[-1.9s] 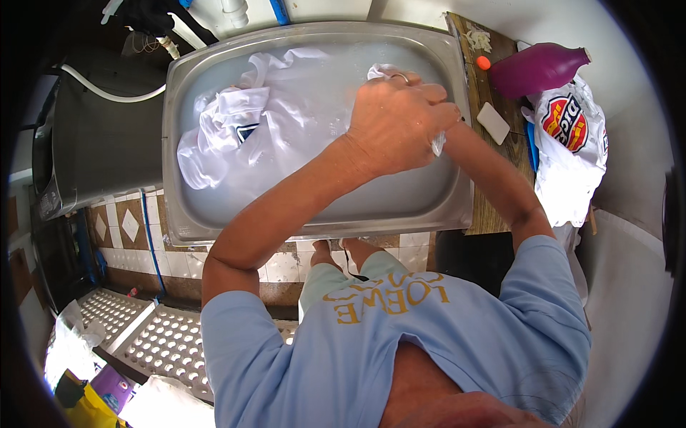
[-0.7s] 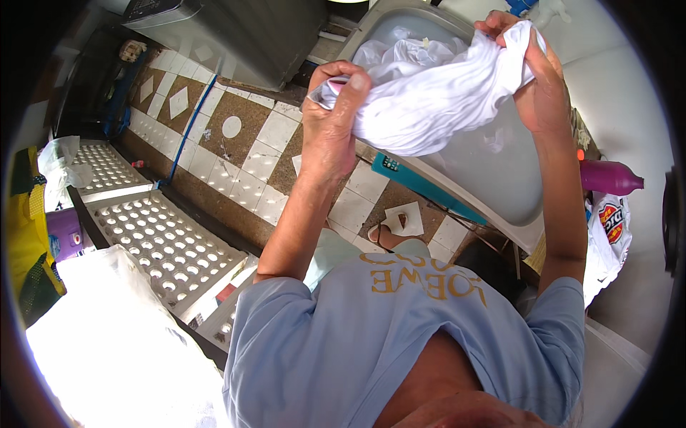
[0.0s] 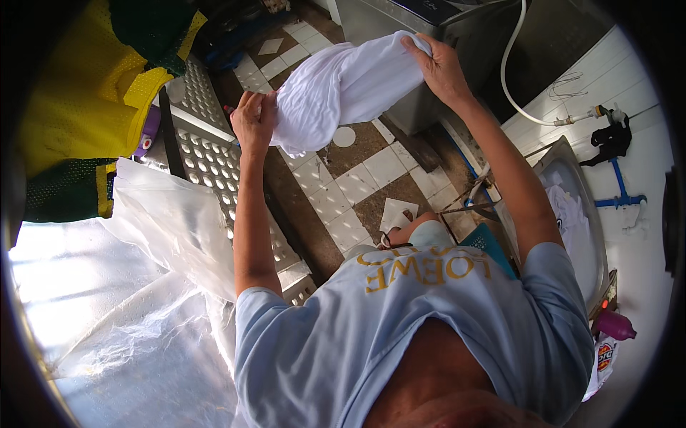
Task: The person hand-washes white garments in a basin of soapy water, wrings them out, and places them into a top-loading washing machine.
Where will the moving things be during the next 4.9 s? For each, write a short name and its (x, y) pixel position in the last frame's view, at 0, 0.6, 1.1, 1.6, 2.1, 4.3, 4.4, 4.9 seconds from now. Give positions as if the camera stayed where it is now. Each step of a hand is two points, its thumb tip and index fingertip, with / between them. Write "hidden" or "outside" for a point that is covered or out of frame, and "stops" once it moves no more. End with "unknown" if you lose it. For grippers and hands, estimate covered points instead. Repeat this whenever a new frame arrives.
white T-shirt with colourful logo: (341, 88) (322, 60) (283, 14) (271, 38) (243, 48) outside outside outside
left hand: (272, 93)/(267, 100) (267, 91)/(276, 92) (209, 51)/(217, 56) (217, 46)/(219, 53) (183, 4)/(175, 12) outside outside outside
right hand: (402, 42)/(406, 45) (321, 8)/(321, 18) outside (299, 11)/(301, 12) outside outside outside outside

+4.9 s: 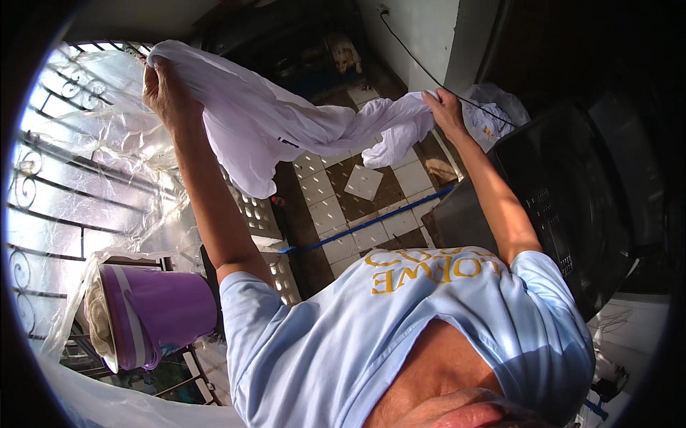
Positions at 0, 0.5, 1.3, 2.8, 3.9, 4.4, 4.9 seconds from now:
white T-shirt with colourful logo: (279, 120) (279, 111) (297, 120) (331, 140) (486, 44) (557, 125) (586, 181)
white T-shirt with colourful logo: hidden hidden hidden (555, 200) (607, 298) (604, 322) (600, 331)
left hand: (153, 59)/(163, 52) outside (208, 39)/(213, 41) (406, 57)/(395, 54) (593, 42)/(577, 19) unknown
right hand: (417, 98)/(425, 106) (342, 119)/(343, 116) (374, 86)/(377, 85) (560, 188)/(552, 186) (610, 307)/(614, 282) (610, 318)/(617, 292) (610, 316)/(617, 296)

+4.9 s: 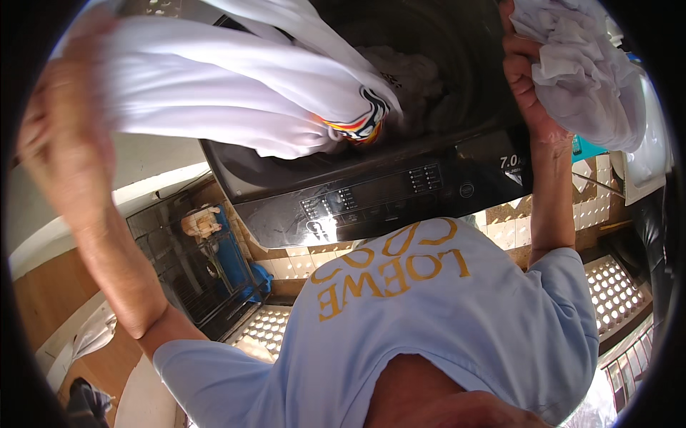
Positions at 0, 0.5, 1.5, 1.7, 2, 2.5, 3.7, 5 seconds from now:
white T-shirt with colourful logo: (252, 91) (386, 84) (399, 81) (395, 88) (381, 101) stops
white T-shirt with colourful logo: (581, 73) (568, 70) (552, 59) (543, 61) (469, 28) hidden (599, 253) (616, 269)
left hand: (214, 74)/(210, 44) (379, 106)/(376, 94) (413, 99)/(416, 98) (407, 82)/(402, 72) outside/(436, 6) unknown
right hand: (561, 38)/outside (549, 73)/(523, 50) (554, 25)/outside (540, 41)/(497, 11) (525, 59)/outside unknown

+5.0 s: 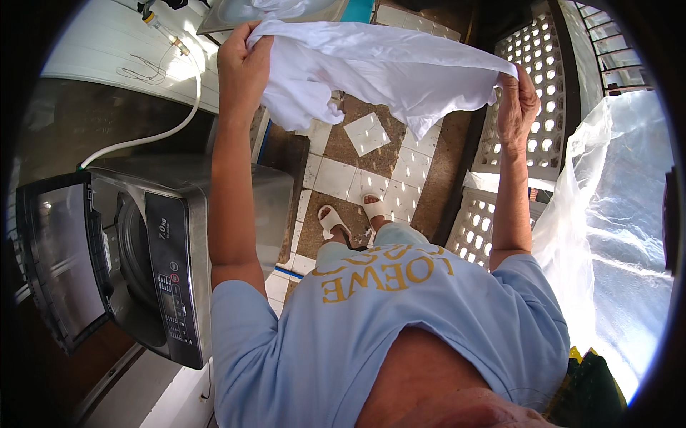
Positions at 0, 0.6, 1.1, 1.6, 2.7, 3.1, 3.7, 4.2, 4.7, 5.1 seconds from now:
white T-shirt with colourful logo: (375, 73) (318, 137) (149, 236) (103, 277) hidden hidden hidden hidden hidden hidden
white T-shirt with logo and red label: (281, 6) (281, 6) (281, 6) (281, 6) (281, 6) (281, 6) (278, 10) outside outside outside
left hand: (273, 36)/(273, 31) (346, 113)/(305, 66) unknown
right hand: (503, 73)/(493, 75) outside (228, 10)/outside (396, 98)/(397, 94) (418, 22)/(414, 24) outside outside outside outside outside

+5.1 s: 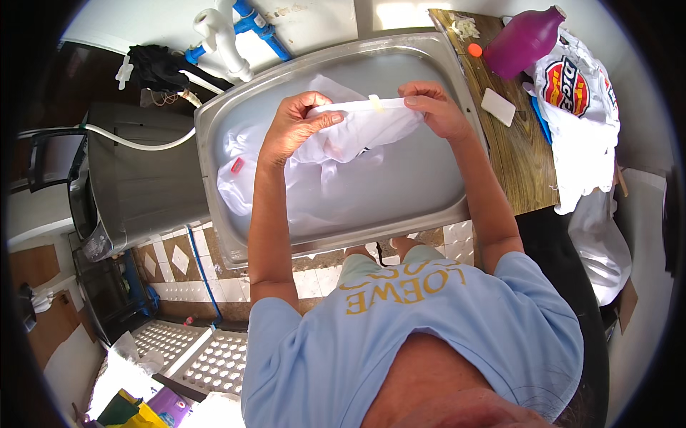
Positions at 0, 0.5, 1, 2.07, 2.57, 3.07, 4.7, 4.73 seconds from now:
white T-shirt with logo and red label: (327, 144) (340, 142) (354, 134) (348, 139) (340, 140) (338, 139) (308, 145) (309, 143)
left hand: (340, 119)/(335, 114) (344, 113)/(343, 115) (342, 114)/(342, 117) (344, 113)/(338, 119) (343, 110)/(339, 117) (446, 118)/(426, 131) (424, 78)/(404, 99) (403, 68)/(386, 92)
right hand: (406, 102)/(414, 110) (376, 106)/(371, 99) (382, 97)/(382, 96) (464, 16)/(469, 16) (390, 92)/(392, 106) (389, 85)/(384, 96) (396, 83)/(387, 91) (384, 80)/(374, 91)

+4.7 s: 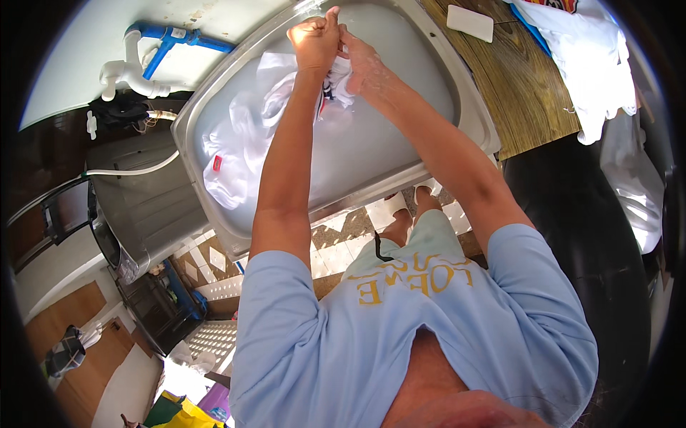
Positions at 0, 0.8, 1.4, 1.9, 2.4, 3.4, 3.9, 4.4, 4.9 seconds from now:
white T-shirt with logo and red label: (268, 118) (302, 98) (268, 113) (291, 104) (276, 111) (295, 102) (301, 103) (303, 97) (293, 96)
left hand: (349, 10)/(339, 41) (300, 10)/(297, 38) (330, 51)/(326, 54) (413, 41)/(395, 54) (342, 16)/(346, 33) (357, 11)/(352, 32) (274, 47)/(281, 70) (283, 55)/(280, 61) (250, 51)/(253, 53)
right hand: (342, 30)/(335, 44) (366, 7)/(367, 30) (351, 22)/(355, 29) (365, 20)/(354, 31) (341, 29)/(332, 35) (364, 17)/(361, 29) (353, 8)/(357, 31) outside/(357, 21) (344, 16)/(350, 19)

